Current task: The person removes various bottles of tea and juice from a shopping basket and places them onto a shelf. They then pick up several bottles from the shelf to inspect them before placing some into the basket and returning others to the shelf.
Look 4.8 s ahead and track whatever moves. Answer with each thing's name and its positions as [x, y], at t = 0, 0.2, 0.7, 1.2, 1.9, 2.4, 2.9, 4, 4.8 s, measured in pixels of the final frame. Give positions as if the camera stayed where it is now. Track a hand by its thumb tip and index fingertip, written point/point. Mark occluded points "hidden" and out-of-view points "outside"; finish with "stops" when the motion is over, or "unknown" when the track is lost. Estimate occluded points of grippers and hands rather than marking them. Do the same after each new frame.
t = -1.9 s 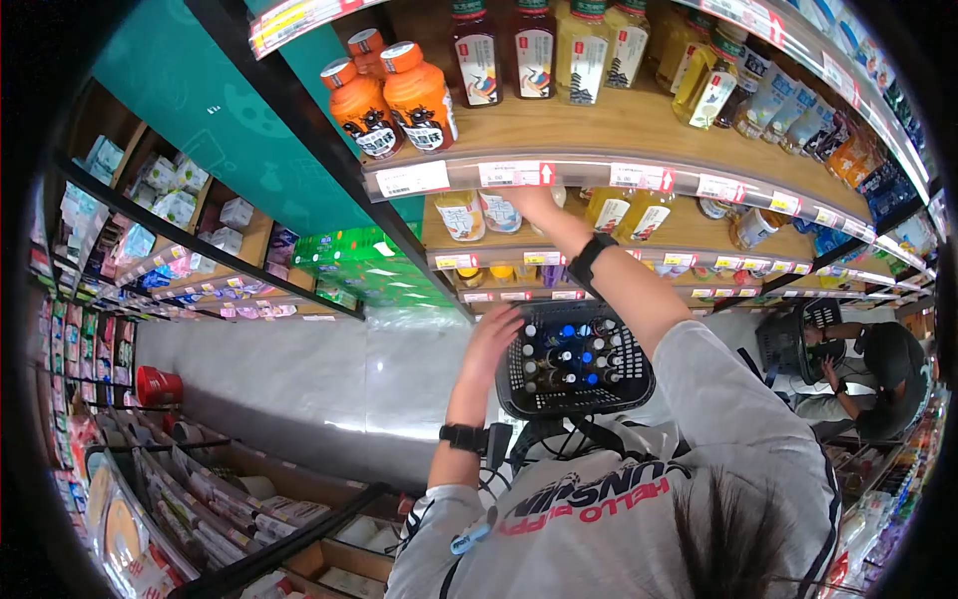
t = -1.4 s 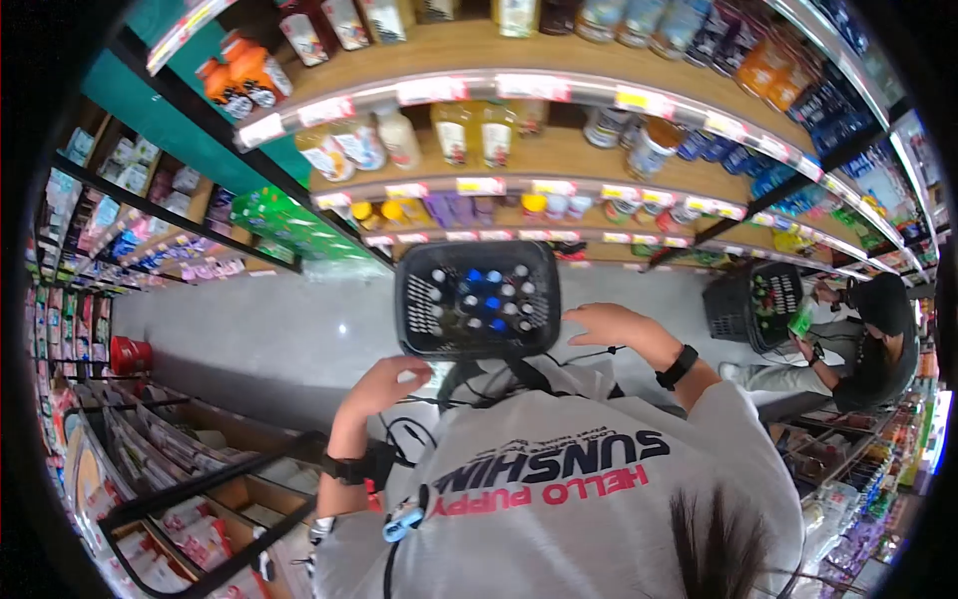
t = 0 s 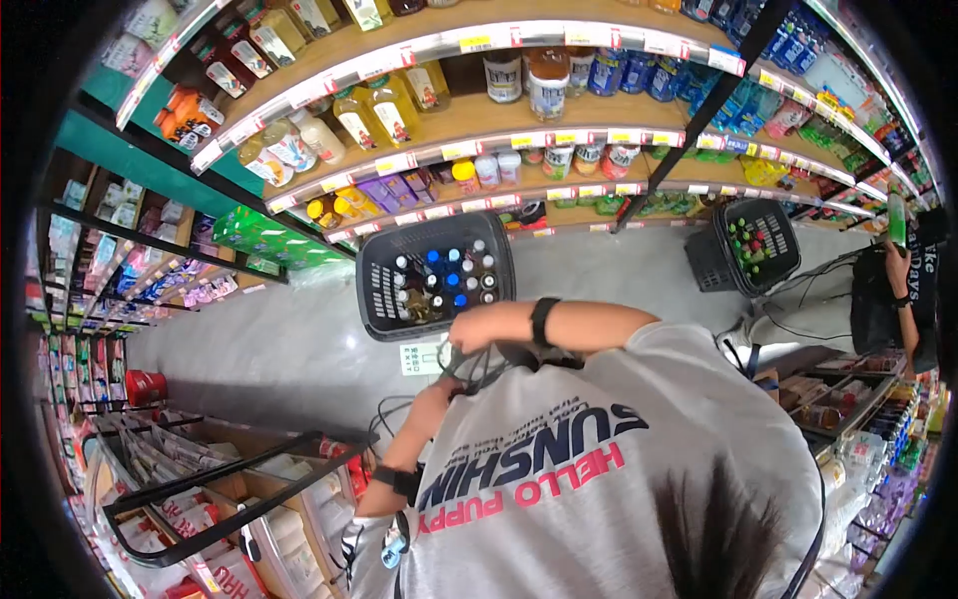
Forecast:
yellow tea bottle with green neck band: [404, 311] [404, 311] [404, 311] [404, 311] [402, 313] [414, 318] [375, 278] [371, 28] [297, 32]
left hand: [465, 402]/[460, 389] [465, 409]/[463, 396] [453, 429]/[452, 421] [470, 447]/[475, 445] [390, 306]/[394, 309] [394, 312]/[402, 310] [357, 292]/[374, 286] [330, 78]/[385, 78] unknown
right hand: [470, 351]/[467, 347] [467, 383]/[462, 371] [460, 375]/[459, 375] [457, 340]/[464, 348] [404, 309]/[404, 309] [413, 319]/[412, 319] [367, 271]/[363, 269] [393, 41]/outside [295, 59]/[297, 13]

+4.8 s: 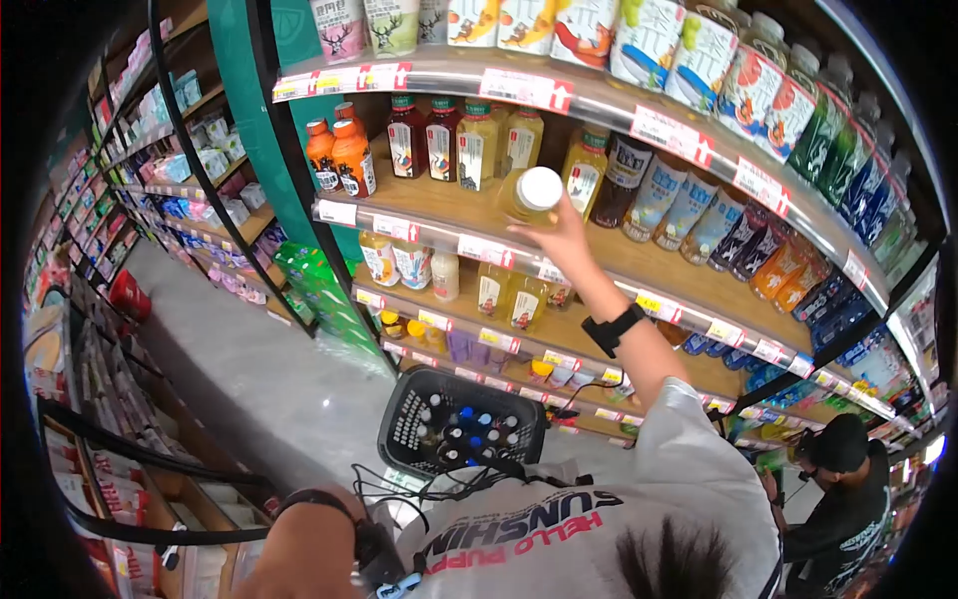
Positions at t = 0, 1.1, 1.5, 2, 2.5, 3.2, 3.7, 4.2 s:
yellow tea bottle with green neck band: [528, 198] [514, 155] stops
yellow tea bottle with green neck band: [424, 431] [424, 431] [424, 431] [424, 431] [423, 432] [454, 421] [604, 370] [606, 357]
right hand: [512, 229]/[541, 176] [492, 403]/[480, 390] [499, 462]/[498, 461] [425, 434]/[425, 432] [422, 424]/[422, 430] [466, 424]/[463, 398] [728, 369]/[689, 321] [654, 456]/[645, 379]

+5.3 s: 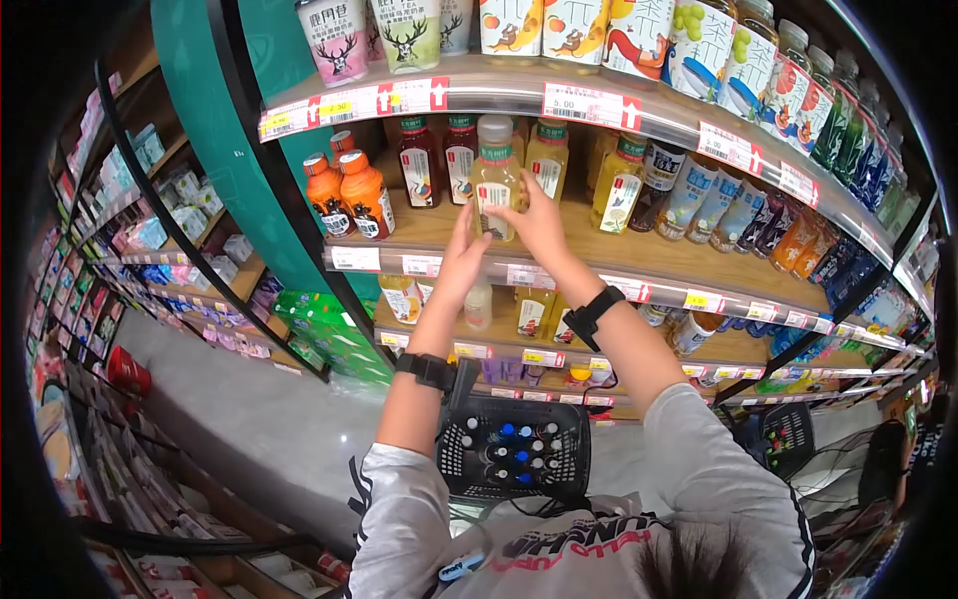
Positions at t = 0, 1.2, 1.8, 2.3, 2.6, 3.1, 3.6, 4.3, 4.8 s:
dark red tea bottle with green neck band: [467, 442] [467, 442] [467, 442] [470, 451] [456, 439] [533, 439] [633, 431] [412, 205] [408, 180]
left hand: [490, 236]/[470, 200] [490, 512]/[489, 511] [468, 457]/[472, 455] [453, 446]/[463, 446] [428, 445]/[448, 442] [529, 496]/[488, 470] [600, 499]/[629, 522] [379, 353]/[362, 306] [414, 255]/[386, 209]
right hand: [490, 210]/[517, 174] [588, 479]/[584, 469] [478, 448]/[479, 443] [469, 451]/[470, 446] [468, 439]/[464, 432] [594, 385]/[574, 369] [689, 439]/[648, 379] [395, 239]/[418, 178] [396, 194]/[423, 152]

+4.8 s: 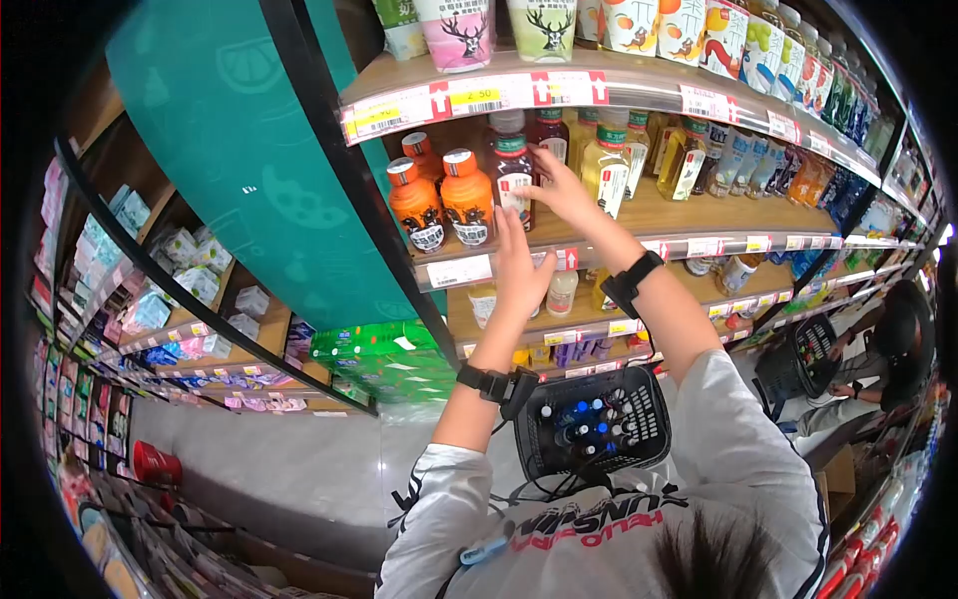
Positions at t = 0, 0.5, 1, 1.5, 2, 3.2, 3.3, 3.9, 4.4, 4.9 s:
dark red tea bottle with green neck band: [545, 413] [545, 413] [545, 413] [545, 413] [545, 413] [621, 433] [653, 455] [728, 396] [610, 213] [551, 180]
left hand: [550, 251]/[509, 208] [533, 369]/[516, 347] [633, 465]/[620, 453] [640, 463]/[633, 453] [560, 450]/[563, 450] [580, 448]/[602, 441] [610, 476]/[647, 473] [736, 459]/[695, 424] [619, 286]/[583, 232] [584, 251]/[566, 215]
right hand: [515, 192]/[526, 146] [580, 303]/[574, 267] [728, 436]/[723, 421] [700, 449]/[693, 440] [582, 422]/[581, 424] [644, 433]/[640, 389] [675, 450]/[665, 404] [739, 456]/[724, 419] [623, 258]/[630, 199] [572, 213]/[586, 181]

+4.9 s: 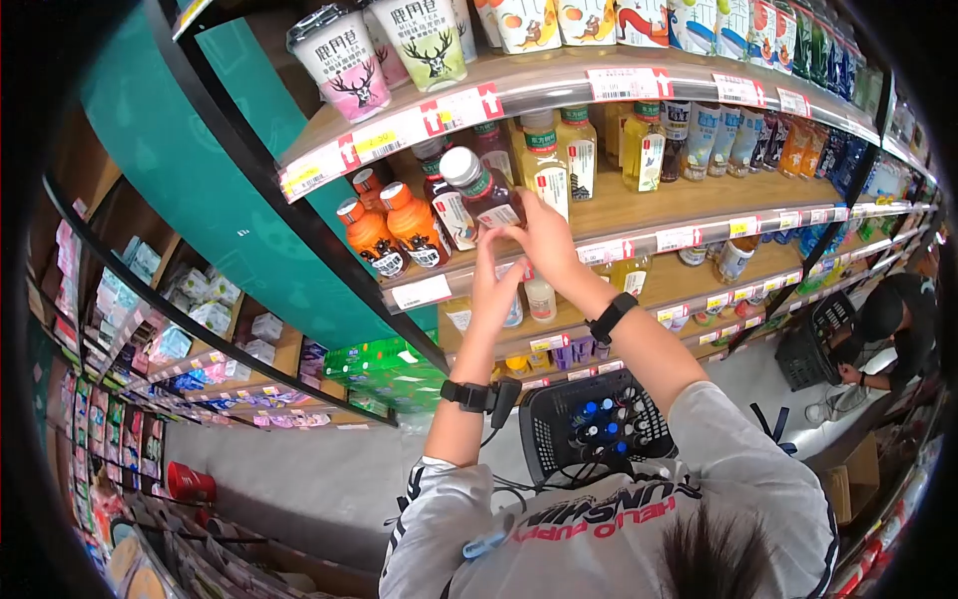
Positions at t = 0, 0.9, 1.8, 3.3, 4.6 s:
amber tea bottle with white cap: hidden hidden hidden [583, 452] [788, 321]
left hand: [522, 264]/[502, 230] [521, 235]/[506, 218] [849, 337]/[847, 325] [582, 449]/[584, 449] [790, 374]/[775, 349]
right hand: [509, 226]/[521, 192] [528, 273]/[527, 252] [857, 301]/[864, 256] [593, 452]/[591, 451] [819, 294]/[802, 269]

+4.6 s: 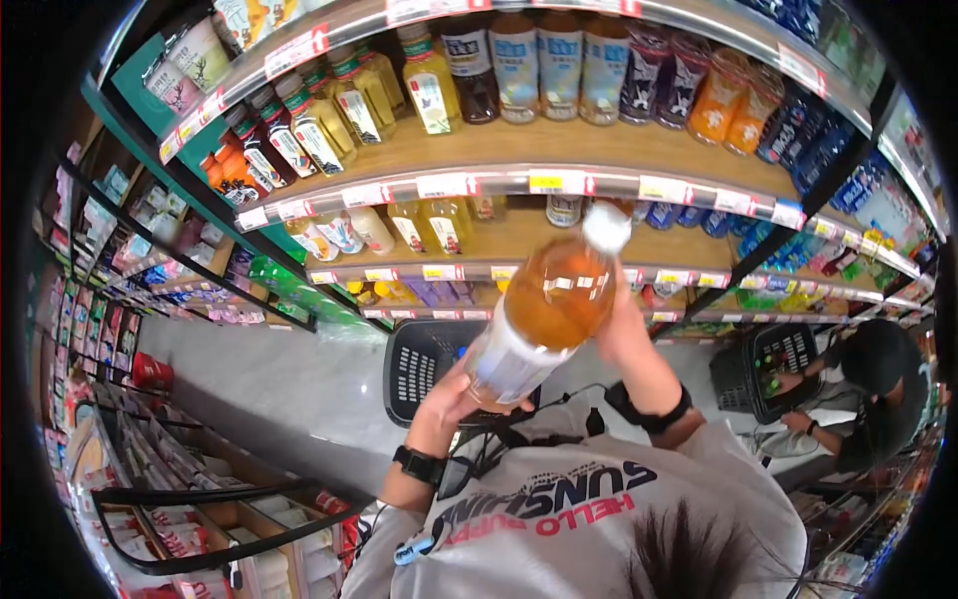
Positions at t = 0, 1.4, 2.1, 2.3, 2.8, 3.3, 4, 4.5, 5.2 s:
amber tea bottle with white cap: [545, 314] [589, 321] [661, 228] [648, 224] stops
dark oolong tea bottle with white cap: [454, 378] [454, 378] [454, 378] [454, 378] [454, 378] [454, 378] [456, 378] [448, 393] [602, 317]
left hand: [463, 381]/[514, 345] [530, 362]/[532, 318] [522, 377]/[518, 350] [515, 380]/[509, 356] [453, 386]/[445, 368] [428, 400]/[434, 398] [444, 383]/[451, 384] [409, 370]/[426, 361] [556, 370]/[554, 341]
right hand: [578, 289]/[582, 246] [630, 315]/[625, 292] [669, 225]/[682, 210] [658, 204]/[666, 189] [660, 229]/[671, 219] [488, 383]/[489, 387] [448, 378]/[449, 375] [429, 387]/[423, 377] [671, 298]/[670, 259]

